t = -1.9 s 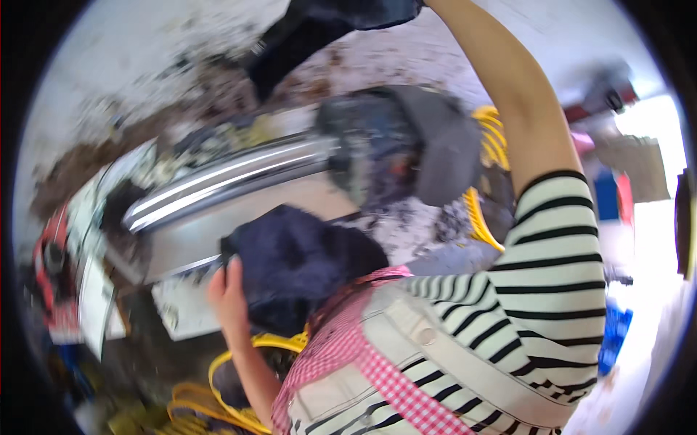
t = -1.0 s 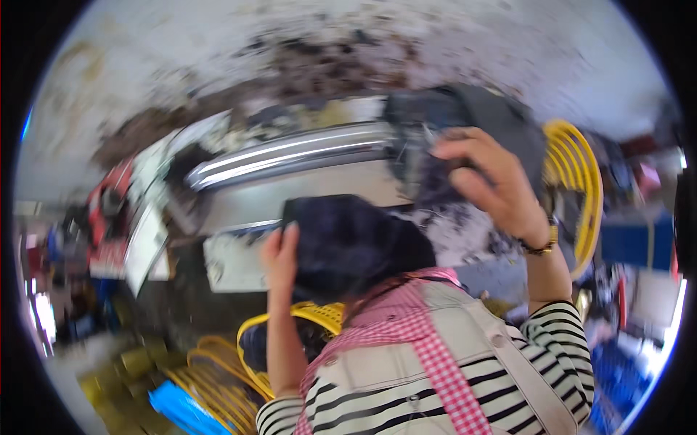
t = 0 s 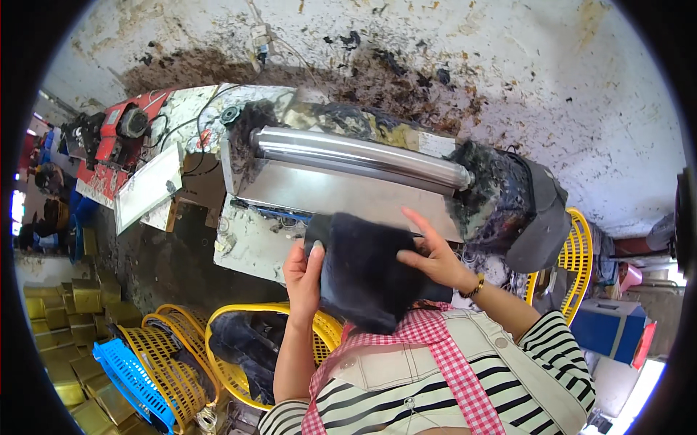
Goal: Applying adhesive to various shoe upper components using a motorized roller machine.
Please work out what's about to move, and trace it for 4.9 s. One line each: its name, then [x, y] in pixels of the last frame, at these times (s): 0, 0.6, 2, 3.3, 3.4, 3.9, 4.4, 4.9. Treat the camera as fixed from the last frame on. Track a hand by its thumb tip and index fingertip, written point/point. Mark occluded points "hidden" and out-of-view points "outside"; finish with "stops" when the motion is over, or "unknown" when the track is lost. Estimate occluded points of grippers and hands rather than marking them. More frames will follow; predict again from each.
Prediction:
dark fur-lined shoe upper: [365, 270] [383, 231] [409, 102] [423, 137] [408, 120] [361, 108] [448, 88] [467, 89]
dark fur-lined shoe upper: hidden hidden [343, 291] [390, 210] [386, 204] [385, 195] [406, 121] [439, 109]
left hand: [317, 249]/[319, 236] [337, 211]/[338, 196] [397, 307]/[405, 302] [354, 225]/[352, 192] [358, 225]/[358, 192] [381, 244]/[383, 217] [404, 94]/[401, 87] [429, 79]/[434, 66]
right hand: [400, 254]/[401, 211] [420, 201]/[420, 185] [430, 44]/[436, 30] [399, 142]/[403, 136] [402, 102]/[409, 98] [394, 138]/[401, 129] [439, 94]/[447, 76] [486, 66]/[465, 56]

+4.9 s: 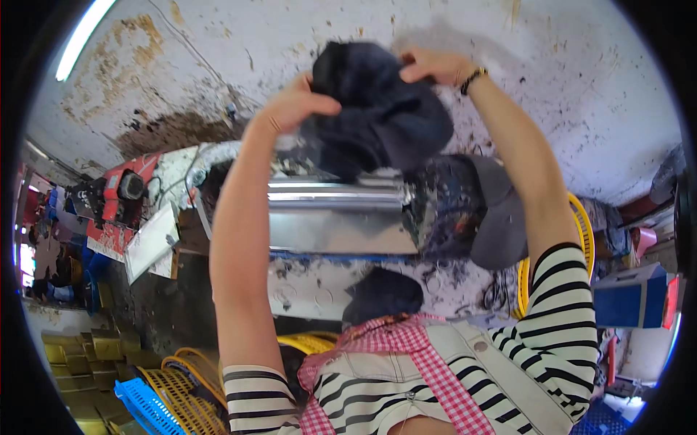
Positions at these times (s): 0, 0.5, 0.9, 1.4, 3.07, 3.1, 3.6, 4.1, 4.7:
dark fur-lined shoe upper: [381, 103] [584, 112] [568, 276] hidden hidden hidden hidden hidden hidden
dark fur-lined shoe upper: [359, 130] [589, 119] [559, 288] hidden hidden hidden hidden hidden hidden
dark fur-lined shoe upper: [384, 296] [384, 296] [396, 293] [382, 293] [327, 185] [329, 185] [405, 114] [556, 133] hidden
left hand: [337, 107]/[343, 94] [357, 304]/[339, 299] [351, 305]/[347, 297] [326, 299]/[332, 289] [347, 269]/[349, 243] [347, 269]/[348, 244] [342, 268]/[346, 245] [324, 270]/[327, 248] [326, 325]/[322, 310]
right hand: [392, 76]/[381, 72] [613, 120]/[617, 104] [558, 296]/[559, 287] [391, 303]/[373, 253] [315, 143]/[306, 121] [317, 143]/[307, 123] [421, 41]/[429, 36] [607, 145]/[610, 138] [520, 308]/[522, 307]

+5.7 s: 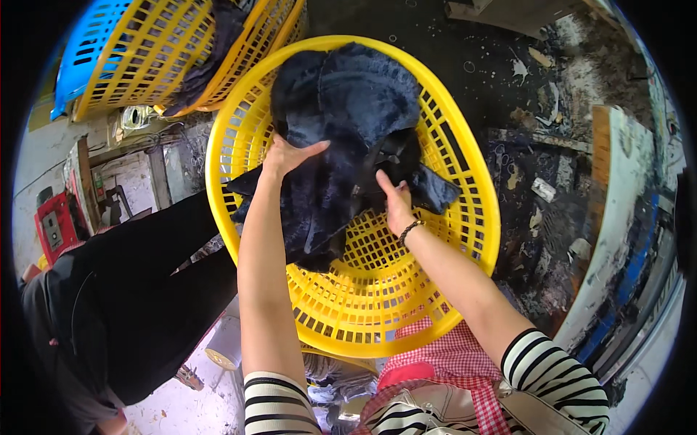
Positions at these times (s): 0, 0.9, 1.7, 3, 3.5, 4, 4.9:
stack of dark furry shoe uppers: [338, 136] [457, 334] hidden [580, 414] outside stops
dark fur-lined shoe upper: hidden hidden hidden hidden [597, 417] [631, 350] [640, 349]
left hand: [325, 147]/[271, 130] [396, 348]/[377, 274] [543, 370]/[554, 341] [559, 376]/[581, 366] [591, 390]/[594, 385] [651, 308]/[646, 296] [666, 296]/[664, 300]
right hand: [379, 173]/[391, 177] [463, 312]/[455, 154] outside/[611, 413] [543, 408]/[570, 394] [582, 414]/[589, 413] [669, 299]/[668, 296] unknown

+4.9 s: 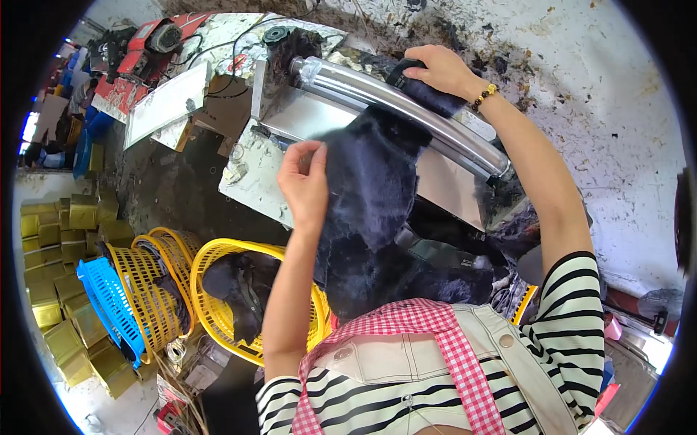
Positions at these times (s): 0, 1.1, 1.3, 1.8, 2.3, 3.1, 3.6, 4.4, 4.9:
dark fur-lined shoe upper: [370, 185] [430, 110] [491, 134] [544, 213] [596, 214] [547, 223] [565, 217] stops
dark fur-lined shoe upper: hidden hidden hidden hidden hidden hidden [365, 244] [351, 211] [376, 167]
left hand: [323, 147]/[328, 149] [371, 98]/[362, 64] [369, 110]/[369, 103] [433, 249]/[444, 260] [426, 190]/[428, 162] [493, 282]/[509, 265] [349, 250]/[345, 249] [322, 215]/[313, 199] [380, 199]/[380, 166]
right hand: [408, 71]/[408, 58] [512, 180]/[520, 166] [601, 221]/[615, 218] [627, 273]/[631, 281] [651, 247]/[663, 239] [595, 197]/[590, 170] [395, 252]/[388, 210] [398, 207]/[414, 166] [393, 77]/[406, 99]

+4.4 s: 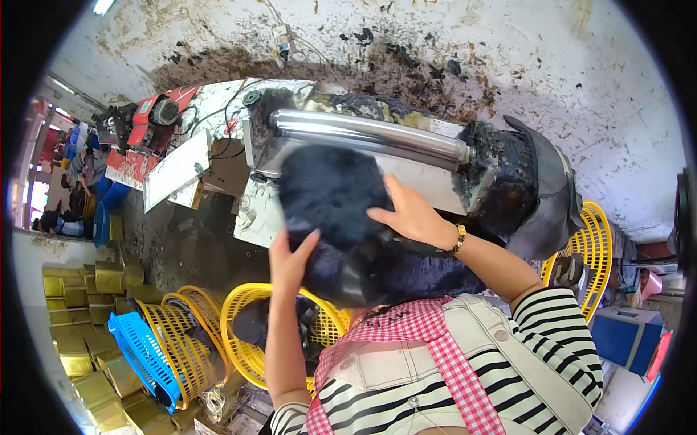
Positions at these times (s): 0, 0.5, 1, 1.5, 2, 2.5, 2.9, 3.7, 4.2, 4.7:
dark fur-lined shoe upper: [338, 223] [356, 187] [353, 170] [371, 111] [399, 44] [442, 48] [400, 99] [349, 34] [410, 38] [499, 31]
dark fur-lined shoe upper: hidden hidden hidden [356, 257] [307, 231] [347, 204] [354, 175] [345, 118] [359, 70] [473, 44]
dark fur-lined shoe upper: hidden hidden hidden hidden hidden hidden hidden hidden [371, 275] [355, 268]
left hand: [315, 231]/[307, 221] [366, 212]/[358, 183] [377, 227]/[371, 196] [357, 279]/[361, 286] [251, 258]/[242, 240] [312, 192]/[304, 186] [364, 208]/[360, 179] [364, 207]/[343, 180] [359, 233]/[342, 236] [332, 281]/[340, 280]
right hand: [374, 210]/[381, 174] [352, 109]/[373, 124] [361, 80]/[378, 73] [357, 62]/[382, 45] outside [454, 7]/[452, 2] [360, 119]/[384, 118] [361, 51]/[375, 36] outside [525, 1]/outside

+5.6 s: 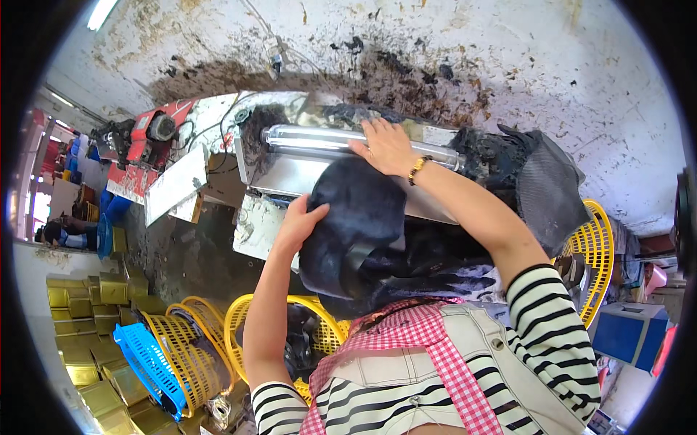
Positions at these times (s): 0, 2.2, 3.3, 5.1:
dark fur-lined shoe upper: [351, 223] [418, 45] [375, 71] [588, 220]
dark fur-lined shoe upper: hidden [329, 218] [334, 133] [588, 226]
left hand: [326, 206]/[324, 199] [318, 187]/[316, 187] [353, 242]/[336, 251] [197, 266]/[220, 167]
right hand: [351, 140]/[367, 120] outside [351, 66]/[361, 50] [398, 238]/[400, 203]

